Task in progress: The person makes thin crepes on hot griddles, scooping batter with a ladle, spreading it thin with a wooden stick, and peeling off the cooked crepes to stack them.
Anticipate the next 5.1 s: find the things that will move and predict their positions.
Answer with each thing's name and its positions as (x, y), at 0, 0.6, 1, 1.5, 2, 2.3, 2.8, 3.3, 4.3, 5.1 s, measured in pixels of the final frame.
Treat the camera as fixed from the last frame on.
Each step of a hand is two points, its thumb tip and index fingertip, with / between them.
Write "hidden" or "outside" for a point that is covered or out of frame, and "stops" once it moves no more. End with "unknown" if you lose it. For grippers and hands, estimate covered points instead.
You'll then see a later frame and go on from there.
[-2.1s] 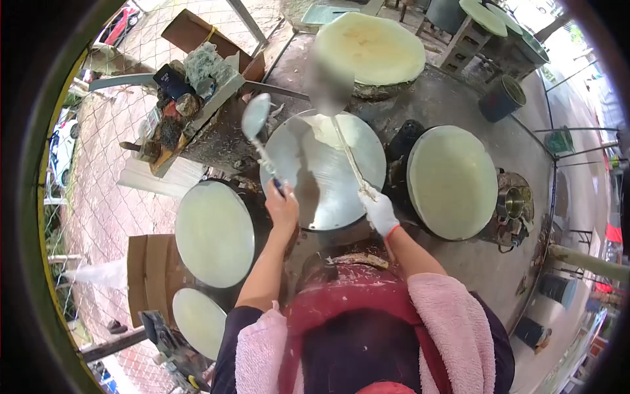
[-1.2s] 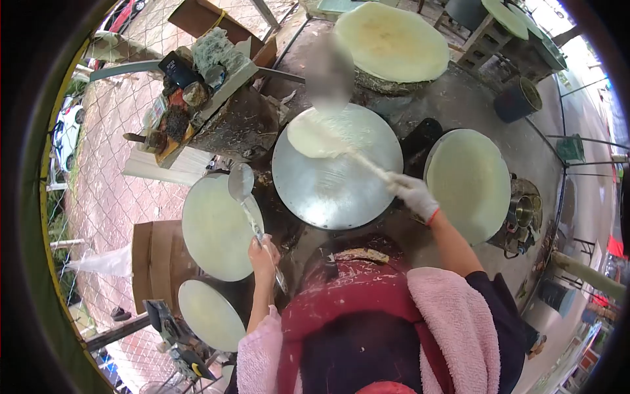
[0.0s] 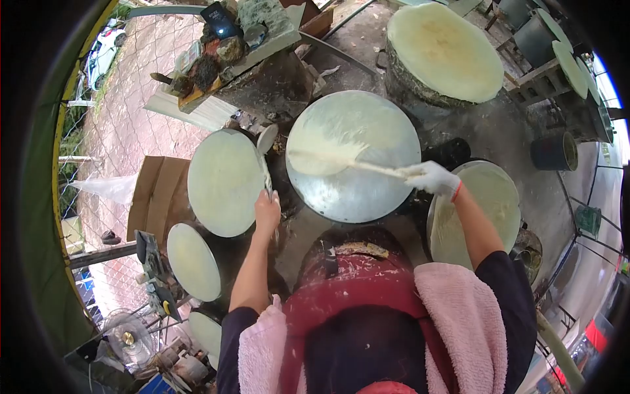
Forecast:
metal ladle: (266, 169) (299, 221) (229, 202) (219, 237) (254, 249) (275, 250) (285, 243) (313, 221) (319, 192) (332, 225)
long flat wooden stick: (366, 166) (377, 210) (290, 199) (317, 231) (350, 229) (393, 208) (397, 132) (407, 205) (344, 207) (439, 194)
left hand: (274, 191)/(269, 195) (289, 257)/(284, 253) (238, 236)/(240, 240) (230, 258)/(230, 262) (267, 268)/(267, 273) (287, 269)/(287, 274) (296, 268)/(296, 272) (320, 240)/(320, 244) (325, 199)/(321, 202) (304, 233)/(317, 247)
right hand: (407, 178)/(398, 169) (401, 235)/(395, 225) (292, 220)/(292, 223) (316, 240)/(319, 243) (364, 257)/(373, 257) (393, 230)/(398, 227) (401, 161)/(418, 148) (408, 237)/(408, 225) (337, 247)/(337, 238) (438, 226)/(453, 219)

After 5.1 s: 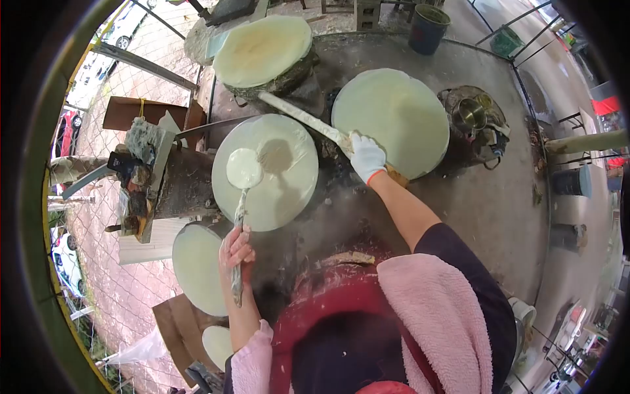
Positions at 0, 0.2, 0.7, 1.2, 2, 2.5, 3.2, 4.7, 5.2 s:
metal ladle: (241, 207) (247, 203) (223, 188) (195, 186) (281, 111) (406, 97) (350, 146) (366, 204) (363, 160)
long flat wooden stick: (325, 130) (342, 100) (268, 29) outside (333, 12) (439, 97) (423, 112) (411, 100) (406, 116)
large thin cooked crepe: (393, 120) (397, 114) (367, 40) (219, 42) (263, 54) stops
left hand: (232, 230)/(242, 229) (237, 230)/(245, 228) (221, 210)/(229, 207) (199, 205)/(205, 202) (292, 132)/(302, 136) (420, 113)/(413, 117) (367, 171)/(369, 175) (388, 214)/(392, 218) (381, 190)/(375, 191)
right hand: (351, 150)/(355, 134) (375, 124)/(375, 113) (309, 17)/(302, 14) outside (342, 32)/(348, 22) (464, 135)/(466, 122) (438, 141)/(433, 136) (435, 101)/(425, 101) (439, 111)/(428, 113)

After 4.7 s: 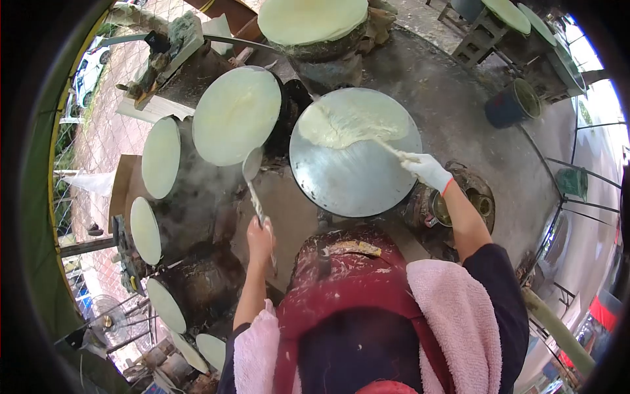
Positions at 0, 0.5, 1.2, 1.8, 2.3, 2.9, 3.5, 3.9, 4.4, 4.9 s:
metal ladle: (255, 198) (286, 164) (237, 215) (223, 259) (258, 269) (265, 275) (284, 261) (294, 234) (358, 170) (332, 202)
long flat wooden stick: (382, 145) (360, 155) (298, 192) (340, 211) (396, 204) (397, 124) (403, 198) (408, 197) (389, 225) (351, 219)
left hand: (266, 219)/(266, 224) (281, 197)/(274, 194) (249, 247)/(251, 248) (236, 276)/(238, 280) (275, 285)/(277, 290) (281, 290)/(284, 295) (298, 276)/(300, 282) (307, 253)/(308, 258) (360, 185)/(358, 188) (333, 205)/(329, 212)
right hand: (404, 164)/(399, 156) (396, 176)/(390, 169) (301, 214)/(300, 218) (343, 235)/(351, 236) (402, 226)/(409, 228) (423, 163)/(432, 151) (410, 237)/(409, 226) (418, 222)/(415, 212) (382, 252)/(388, 240) (353, 242)/(350, 237)

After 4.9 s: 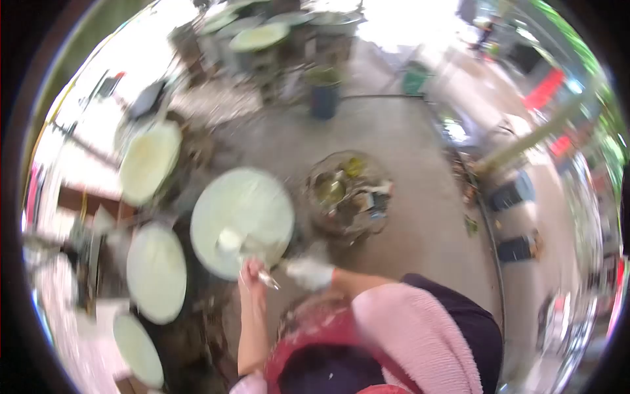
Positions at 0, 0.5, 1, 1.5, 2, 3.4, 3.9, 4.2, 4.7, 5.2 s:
metal ladle: (242, 257) (225, 305) outside outside outside outside outside outside outside outside
long flat wooden stick: (271, 259) (286, 239) (213, 372) outside outside outside outside outside outside outside
left hand: (246, 259)/(247, 265) (232, 320)/(237, 317) outside outside outside outside outside outside outside outside
right hand: (289, 271)/(286, 272) (310, 247)/(303, 237) (239, 361)/(225, 354) outside outside outside outside outside outside outside

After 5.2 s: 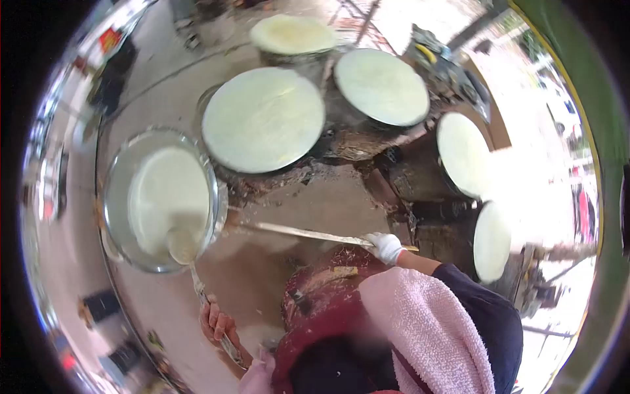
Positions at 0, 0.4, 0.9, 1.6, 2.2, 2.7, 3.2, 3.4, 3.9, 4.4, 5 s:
metal ladle: (197, 281) (218, 260) (339, 170) (423, 141) (452, 172) (410, 170) (421, 190) (418, 189) (418, 192) (409, 189) (408, 185)
long flat wooden stick: (325, 236) (400, 206) (437, 196) (426, 257) (429, 263) (408, 284) (402, 285) (401, 291) (402, 292) (410, 253) (417, 246)
left hand: (200, 305)/(208, 298) (216, 289)/(225, 289) (310, 199)/(342, 199) (400, 144)/(403, 154) (439, 174)/(448, 185) (397, 189)/(397, 189) (423, 210)/(426, 212) (420, 203)/(424, 204) (420, 203)/(422, 204) (412, 202)/(415, 203) (413, 201)/(419, 199)
right hand: (366, 246)/(364, 237) (409, 251)/(412, 242) (431, 231)/(438, 224) (413, 291)/(418, 289) (429, 285)/(428, 282) (410, 298)/(406, 299) (407, 301)/(405, 301) (405, 302)/(404, 303) (406, 302)/(405, 303) (418, 260)/(418, 260) (427, 254)/(426, 255)

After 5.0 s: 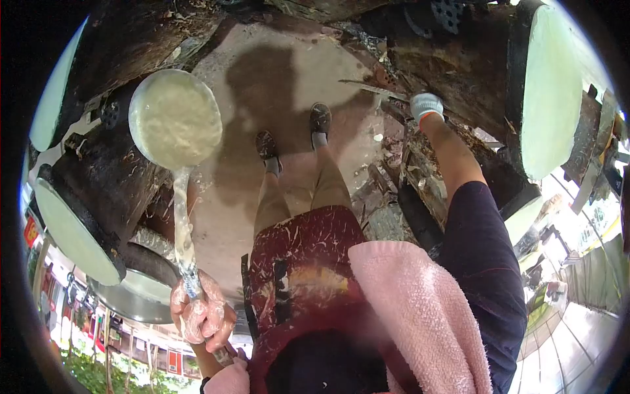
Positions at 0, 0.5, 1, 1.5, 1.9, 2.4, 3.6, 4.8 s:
metal ladle: (181, 199) (182, 196) (185, 204) (253, 309) (241, 339) (191, 285) outside (82, 358)
long flat wooden stick: (396, 96) (394, 94) (370, 128) (459, 266) (461, 259) (496, 281) (493, 205) (537, 379)
round metal griddle plate: (525, 217) (525, 217) (525, 217) (525, 217) (525, 217) (524, 237) (502, 269) (502, 269)
left hand: (196, 305)/(196, 313) (192, 301)/(203, 301) (179, 292)/(193, 294) (217, 345)/(251, 341) (208, 353)/(252, 362) (183, 313)/(195, 328) (177, 393)/outside (99, 365)/(104, 370)
right hand: (418, 106)/(418, 106) (418, 104)/(418, 105) (391, 148)/(393, 147) (444, 249)/(445, 249) (469, 244)/(467, 244) (508, 273)/(506, 270) (441, 247)/(469, 233) outside/(415, 366)

